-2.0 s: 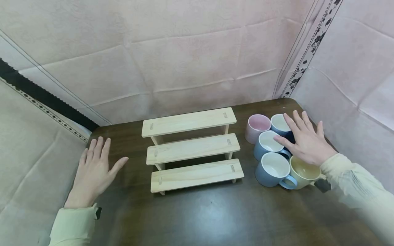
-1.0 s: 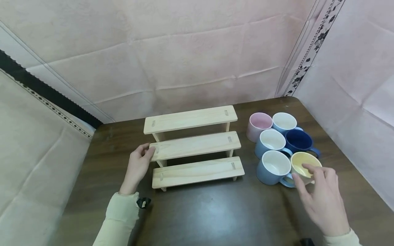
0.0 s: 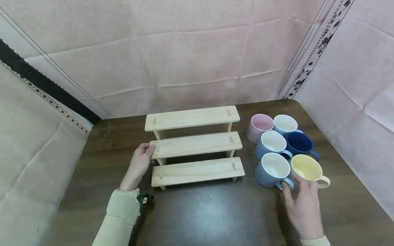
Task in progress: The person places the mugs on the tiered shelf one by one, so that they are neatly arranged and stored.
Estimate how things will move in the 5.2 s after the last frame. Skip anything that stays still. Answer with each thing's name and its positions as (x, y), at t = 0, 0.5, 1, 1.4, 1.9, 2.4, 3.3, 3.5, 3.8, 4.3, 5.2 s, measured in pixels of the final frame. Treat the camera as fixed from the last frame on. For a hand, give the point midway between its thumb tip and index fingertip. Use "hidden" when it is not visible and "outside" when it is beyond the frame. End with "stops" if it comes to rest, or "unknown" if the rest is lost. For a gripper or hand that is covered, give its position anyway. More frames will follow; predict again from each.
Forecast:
light blue mug: (272, 169) (271, 171) (271, 171) (270, 171) (270, 170) (269, 160) (217, 121) (208, 114) (193, 104) (177, 102) (174, 105)
right hand: (287, 181) (281, 183) (281, 184) (280, 183) (285, 181) (286, 169) (234, 123) (222, 115) (205, 106) (188, 102) (184, 108)

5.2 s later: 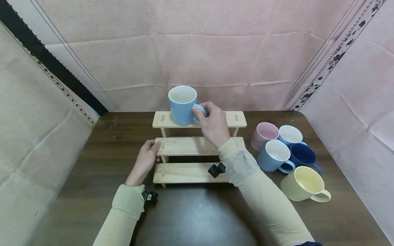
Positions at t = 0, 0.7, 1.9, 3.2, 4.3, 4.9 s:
pale yellow mug: (303, 184) (303, 184) (302, 183) (300, 186) (304, 178) (273, 136)
right hand: (194, 109) (265, 131) (322, 188) (315, 197) (324, 190) (291, 141)

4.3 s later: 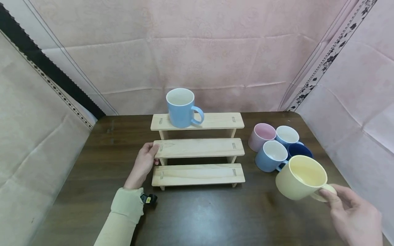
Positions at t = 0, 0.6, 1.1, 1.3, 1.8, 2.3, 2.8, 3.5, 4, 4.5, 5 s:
pale yellow mug: (301, 178) (271, 136) (242, 112) (233, 107) (220, 106) stops
right hand: (321, 189) (288, 141) (257, 114) (248, 108) (233, 106) (230, 108) (239, 112) (295, 154) (294, 167) (289, 167) (286, 168)

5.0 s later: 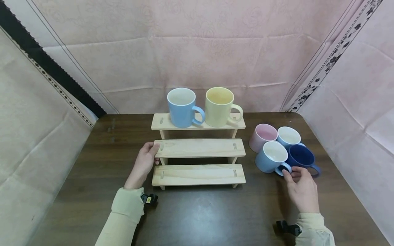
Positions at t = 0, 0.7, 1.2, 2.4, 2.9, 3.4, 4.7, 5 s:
light blue mug: (272, 157) (271, 159) (273, 162) (253, 148) (215, 147) (193, 141) (184, 141) (184, 140)
right hand: (288, 170) (280, 169) (283, 170) (268, 157) (230, 151) (208, 145) (195, 144) (195, 144)

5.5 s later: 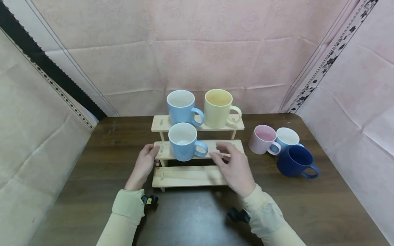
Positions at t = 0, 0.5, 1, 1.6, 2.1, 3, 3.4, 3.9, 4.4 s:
navy blue mug: (295, 161) (295, 161) (295, 161) (295, 161) (293, 161) (292, 163) (293, 159) (282, 153) (259, 150)
right hand: (212, 149) (287, 152) (319, 164) (312, 170) (306, 169) (307, 171) (308, 167) (299, 160) (276, 156)

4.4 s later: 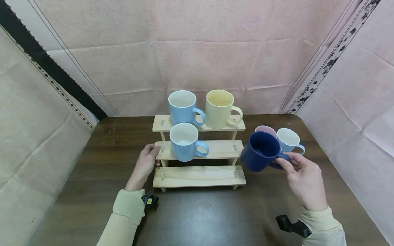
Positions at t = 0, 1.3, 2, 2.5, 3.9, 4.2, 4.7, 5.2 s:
navy blue mug: (260, 151) (223, 142) stops
pink mug: (265, 130) (265, 130) (265, 130) (265, 130) (265, 130) (266, 140) stops
right hand: (277, 156) (238, 144) (236, 144) (236, 143) (277, 147) (276, 147) (271, 148) (270, 147)

